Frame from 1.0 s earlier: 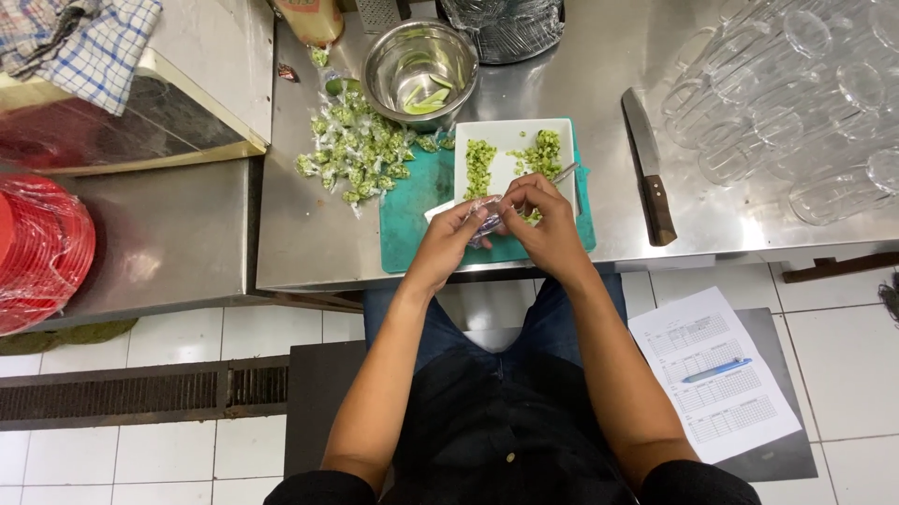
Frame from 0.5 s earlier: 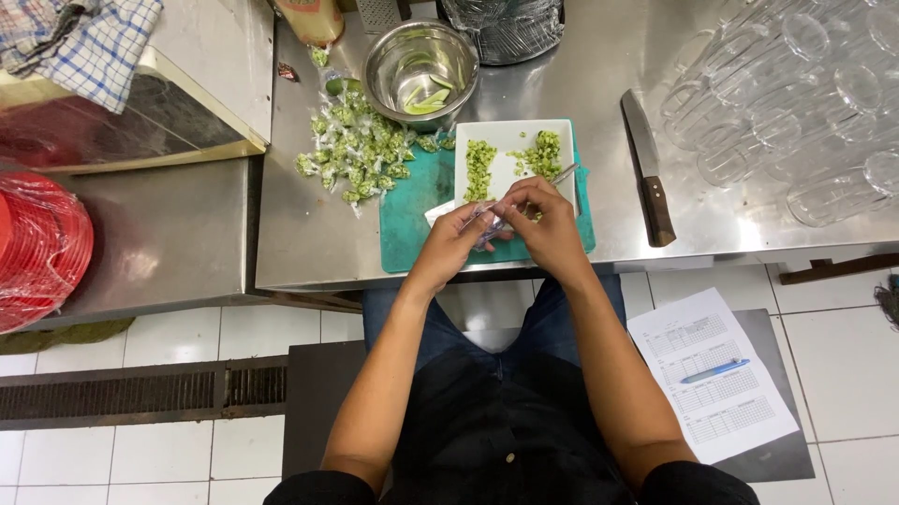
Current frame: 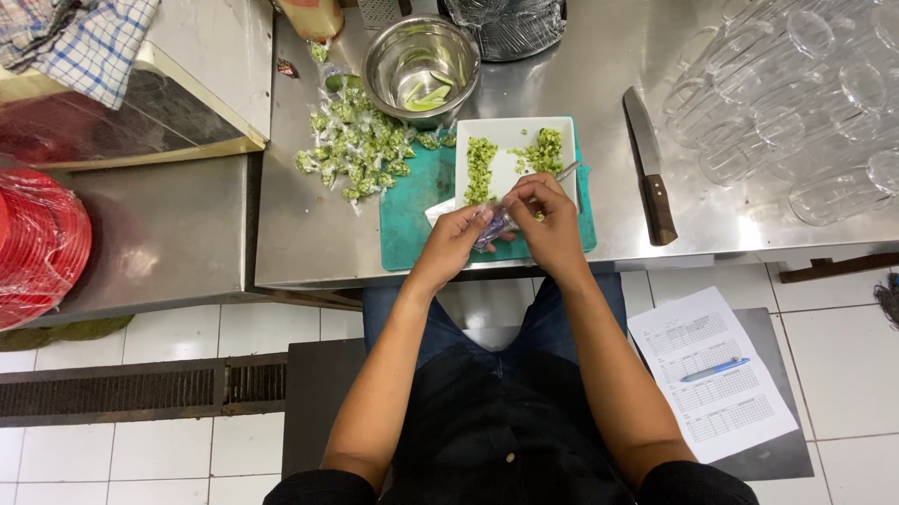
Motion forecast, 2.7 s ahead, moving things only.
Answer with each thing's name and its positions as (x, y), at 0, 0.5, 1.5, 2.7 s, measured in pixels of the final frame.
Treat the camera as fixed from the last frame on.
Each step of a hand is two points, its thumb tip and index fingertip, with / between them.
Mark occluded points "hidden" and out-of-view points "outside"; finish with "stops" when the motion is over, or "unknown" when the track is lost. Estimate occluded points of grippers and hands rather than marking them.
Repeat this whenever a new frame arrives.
pack of small plastic bags with blue and white label: (492, 226) (487, 228) (472, 225) (399, 203)
left hand: (496, 210)/(513, 210) (490, 211)/(507, 210) (477, 207)/(487, 198) (491, 199)/(497, 195)
right hand: (508, 198)/(505, 199) (544, 177)/(537, 184) (526, 185)/(518, 199) (519, 196)/(519, 197)

